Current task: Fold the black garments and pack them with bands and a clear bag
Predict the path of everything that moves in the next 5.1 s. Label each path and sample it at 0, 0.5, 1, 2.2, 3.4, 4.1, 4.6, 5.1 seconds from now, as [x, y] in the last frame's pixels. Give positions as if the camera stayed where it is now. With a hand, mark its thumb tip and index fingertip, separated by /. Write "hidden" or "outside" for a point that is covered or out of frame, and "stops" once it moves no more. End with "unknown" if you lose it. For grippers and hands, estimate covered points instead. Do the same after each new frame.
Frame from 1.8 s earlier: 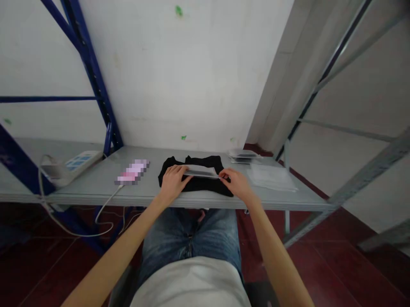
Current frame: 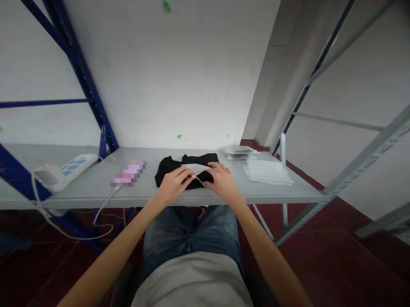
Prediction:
clear plastic bag: [197, 171] [199, 161] [182, 158] [196, 168] [205, 164] [201, 161] [217, 153] [266, 166]
pair of black socks: [204, 175] [206, 165] hidden [204, 164] stops
left hand: [194, 177]/[194, 177] [181, 167]/[183, 166] [161, 154]/[159, 156] [192, 173]/[189, 168] [187, 168]/[187, 168] [190, 172]/[192, 172] [194, 174]/[195, 172] [185, 177]/[184, 170]
right hand: [207, 179]/[203, 171] [221, 162]/[214, 157] unknown

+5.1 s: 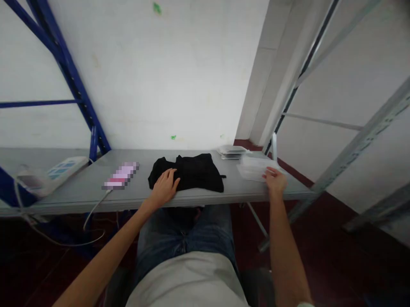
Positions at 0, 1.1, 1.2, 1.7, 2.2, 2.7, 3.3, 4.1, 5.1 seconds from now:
pair of black socks: [195, 165] [195, 165] [195, 165] [195, 165] [194, 165] [198, 163] [193, 164] [188, 171] [188, 172]
left hand: [178, 179]/[177, 171] [176, 182]/[176, 174] [179, 180]/[179, 170] [199, 169]/[199, 167] [188, 168]/[186, 166] [192, 162]/[189, 163] [182, 168]/[179, 156] unknown
right hand: [266, 172]/[265, 169] [220, 188]/[215, 186] [218, 183]/[212, 181] [218, 172]/[215, 169] [199, 160]/[200, 164] [200, 160]/[200, 158] [204, 163]/[205, 155] [213, 166]/[215, 160] [222, 169]/[216, 165]

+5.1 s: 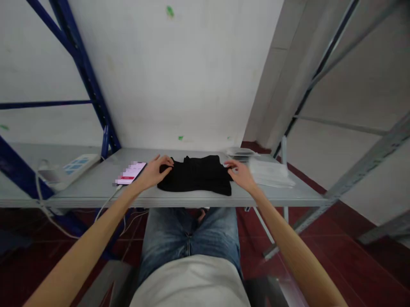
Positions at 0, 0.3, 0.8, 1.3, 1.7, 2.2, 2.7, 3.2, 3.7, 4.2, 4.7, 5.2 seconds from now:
clear plastic bag: [240, 152] [240, 152] [240, 152] [240, 152] [240, 152] [240, 152] [240, 152] [240, 152] [240, 152] [240, 152] [236, 152] [208, 159]
left hand: [172, 169]/[174, 167] [164, 186]/[170, 186] [173, 167]/[172, 167] [172, 159]/[176, 154] [186, 165]/[186, 166] [191, 152]/[193, 152] [192, 166]/[192, 159] [192, 167]/[190, 159] [191, 166]/[190, 159] [191, 164]/[190, 157] [204, 178]/[204, 168] [194, 168]/[193, 154]
right hand: [229, 171]/[223, 166] [233, 194]/[223, 190] [228, 178]/[222, 175] [227, 175]/[223, 169] [225, 164]/[224, 164] [214, 154]/[212, 151] [200, 170]/[202, 161] [199, 169]/[209, 160] [203, 172]/[207, 162] [214, 163]/[216, 151] [241, 153]/[240, 147] [217, 161]/[209, 154]

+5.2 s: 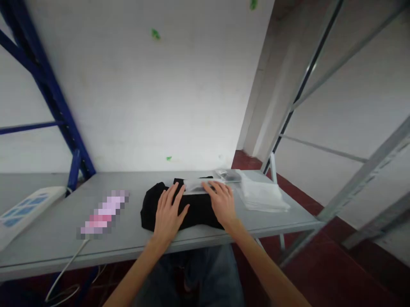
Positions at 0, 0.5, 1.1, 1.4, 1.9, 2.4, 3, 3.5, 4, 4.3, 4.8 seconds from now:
clear plastic bag: [201, 186] [194, 201] [194, 199] [199, 197] [197, 196] [194, 198] [194, 200] [196, 201] [170, 182] [155, 173] [192, 191]
pair of black socks: [201, 187] [194, 207] [206, 207] [207, 205] [199, 206] [191, 209] [194, 211] [197, 210] [213, 177] [200, 187] [198, 203]
left hand: [186, 203]/[185, 188] [181, 209]/[186, 201] [202, 207]/[206, 207] [180, 201]/[181, 200] [187, 202]/[189, 201] [186, 202]/[188, 202] [180, 204]/[182, 204] [187, 206]/[189, 203] [151, 189]/[145, 188] [146, 190]/[140, 193] [172, 200]/[173, 200]
right hand: [212, 192]/[203, 183] [216, 211]/[212, 210] [218, 205]/[215, 207] [223, 199]/[218, 199] [210, 196]/[206, 197] [205, 199]/[199, 200] [207, 200]/[199, 194] [206, 200]/[200, 196] [224, 169]/[222, 169] [209, 181]/[210, 176] [216, 194]/[208, 189]

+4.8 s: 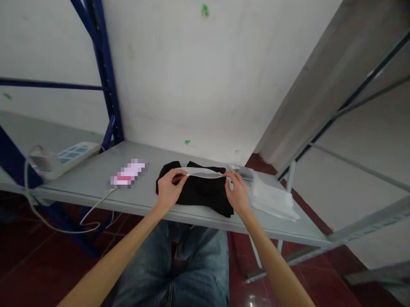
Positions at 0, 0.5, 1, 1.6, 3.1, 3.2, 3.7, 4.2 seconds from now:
clear plastic bag: [273, 198] [273, 198] [225, 180] hidden hidden hidden hidden hidden
clear plastic bag: [205, 173] [211, 176] [229, 180] [272, 196] [276, 197] stops
left hand: [188, 175]/[187, 176] [202, 183]/[202, 185] [216, 187]/[217, 188] [208, 187]/[209, 183] [194, 182]/[188, 174] [198, 186]/[193, 177] [173, 166]/[162, 159] [172, 173]/[172, 166]
right hand: [227, 182]/[221, 176] [216, 186]/[212, 186] [239, 192]/[240, 180] [283, 204]/[277, 196] unknown

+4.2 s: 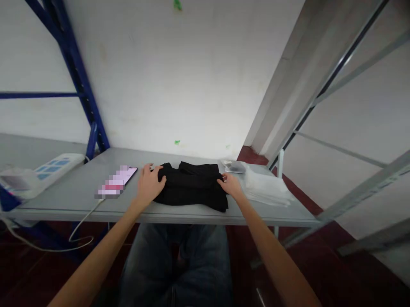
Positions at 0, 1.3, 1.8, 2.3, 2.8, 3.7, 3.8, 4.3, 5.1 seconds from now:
clear plastic bag: [234, 167] [234, 167] [234, 167] [234, 167] [234, 167] [234, 167] [233, 166] [207, 173] [201, 177]
pair of black socks: [235, 167] [235, 167] [235, 167] [235, 167] [235, 167] [236, 168] [235, 167] [205, 175] [201, 177]
left hand: [164, 176]/[163, 168] [159, 163]/[157, 162] [182, 181]/[182, 181] [188, 160]/[188, 157] [189, 178]/[189, 169] [193, 177]/[193, 167] [198, 186]/[197, 176] [191, 181]/[195, 174] [183, 176]/[184, 178]
right hand: [219, 179]/[220, 176] [226, 187]/[221, 182] [222, 184]/[220, 184] [212, 165]/[210, 160] [199, 178]/[206, 169] [230, 173]/[227, 170] [229, 170]/[228, 169] [201, 179]/[197, 177] [222, 180]/[219, 177]

